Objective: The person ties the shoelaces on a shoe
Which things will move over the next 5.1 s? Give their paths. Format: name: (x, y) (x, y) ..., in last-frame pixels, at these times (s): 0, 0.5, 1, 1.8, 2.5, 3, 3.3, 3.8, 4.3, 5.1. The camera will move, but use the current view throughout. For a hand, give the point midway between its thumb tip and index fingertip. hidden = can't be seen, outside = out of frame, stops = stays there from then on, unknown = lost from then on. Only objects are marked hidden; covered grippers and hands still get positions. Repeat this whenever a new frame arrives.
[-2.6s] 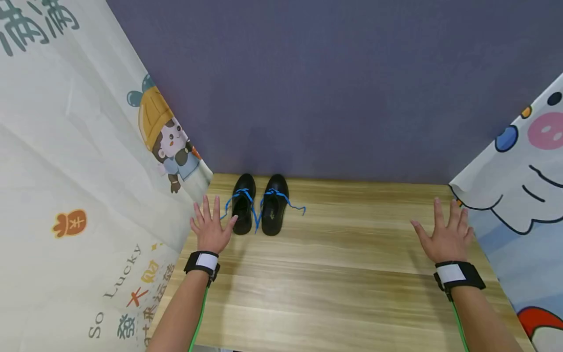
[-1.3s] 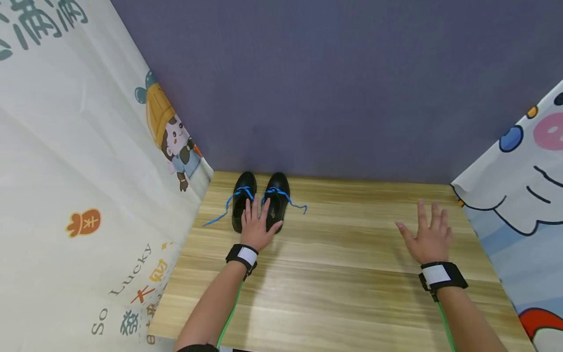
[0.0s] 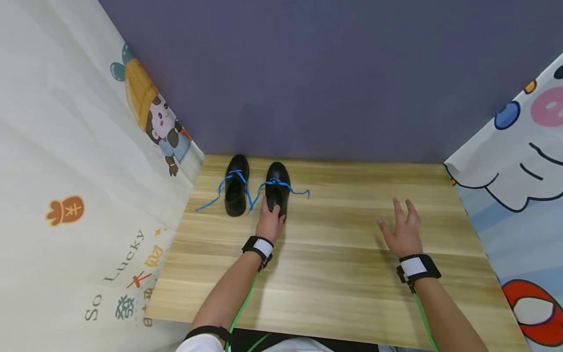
black leather shoe: (277, 191) (293, 201) (306, 210) (327, 243) (329, 253) stops
blue shoelace: (277, 183) (291, 193) (304, 204) (325, 232) (328, 234) (329, 237) (329, 238) stops
left hand: (283, 212) (298, 227) (310, 242) (333, 278) (318, 233) (318, 239) (316, 242) (316, 246) (311, 244) (312, 243)
right hand: (392, 211) (381, 218) (359, 227) (331, 238) (336, 241) (345, 246) (349, 244) (350, 248) stops

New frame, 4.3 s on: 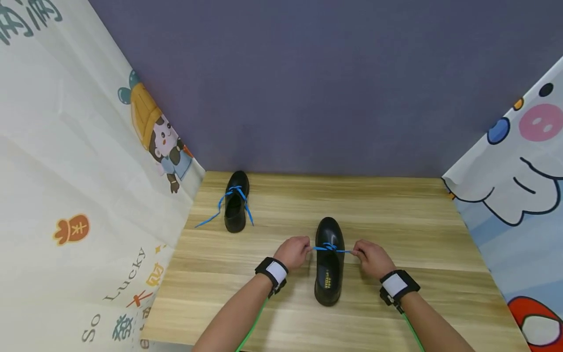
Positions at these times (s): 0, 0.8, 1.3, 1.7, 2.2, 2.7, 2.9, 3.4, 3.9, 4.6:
blue shoelace: (329, 248) (329, 249) (328, 248) (328, 246) (329, 246) (330, 240) stops
left hand: (312, 252) (313, 251) (317, 241) (317, 230) (323, 231) (327, 229) (332, 230) (332, 234) stops
right hand: (357, 256) (354, 254) (353, 244) (351, 236) (351, 233) (340, 239) (335, 241) (338, 235) (338, 234) (335, 244)

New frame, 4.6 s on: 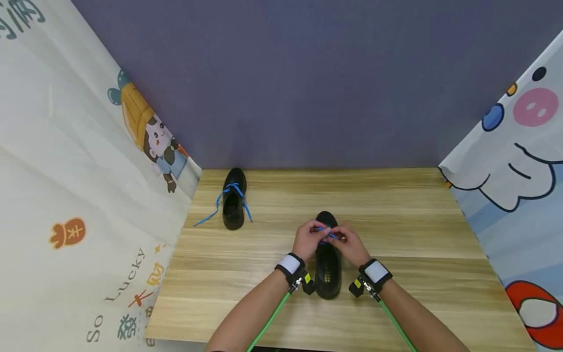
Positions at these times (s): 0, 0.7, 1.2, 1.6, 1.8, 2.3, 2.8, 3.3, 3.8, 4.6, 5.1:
left hand: (331, 230) (332, 233) (330, 234) (326, 234) (324, 236) (316, 233) (299, 237) (295, 242) (291, 243) (285, 245) (294, 254)
right hand: (332, 238) (334, 237) (335, 241) (338, 241) (342, 241) (355, 243) (377, 244) (387, 248) (394, 250) (404, 255) (382, 260)

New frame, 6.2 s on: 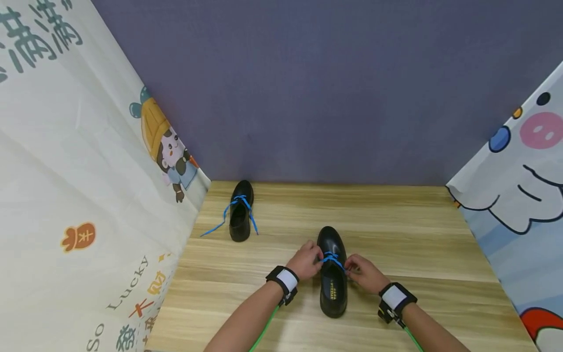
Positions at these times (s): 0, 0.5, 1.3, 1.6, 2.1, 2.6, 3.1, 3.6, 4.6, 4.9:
left hand: (325, 263) (326, 262) (321, 262) (319, 264) (319, 265) (316, 262) (320, 249) (328, 248) (332, 249) (333, 250)
right hand: (349, 273) (352, 264) (358, 267) (359, 268) (355, 269) (358, 271) (354, 257) (343, 249) stops

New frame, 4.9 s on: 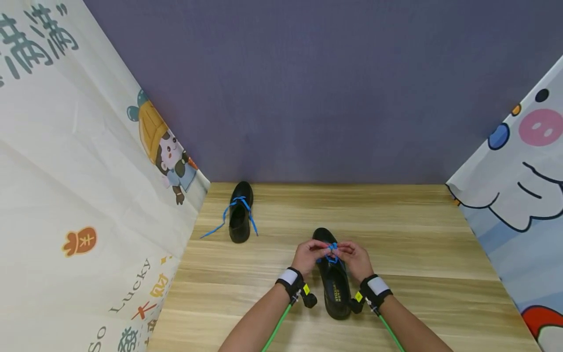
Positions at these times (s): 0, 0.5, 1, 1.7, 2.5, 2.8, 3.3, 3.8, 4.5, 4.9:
right hand: (340, 250) (338, 249) (336, 251) (337, 250) (334, 250) (332, 251) (334, 253) (335, 258) (333, 260) (339, 259)

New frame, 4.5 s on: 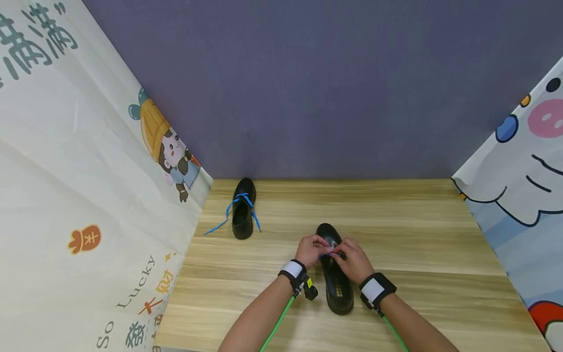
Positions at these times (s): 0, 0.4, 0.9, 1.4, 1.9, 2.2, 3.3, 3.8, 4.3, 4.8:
left hand: (333, 250) (331, 249) (326, 249) (326, 248) (323, 252) (323, 253) (316, 247) (327, 248) (325, 241) (318, 241)
right hand: (336, 257) (342, 255) (345, 259) (344, 260) (346, 259) (345, 260) (351, 255) (343, 255) (344, 246) (349, 244)

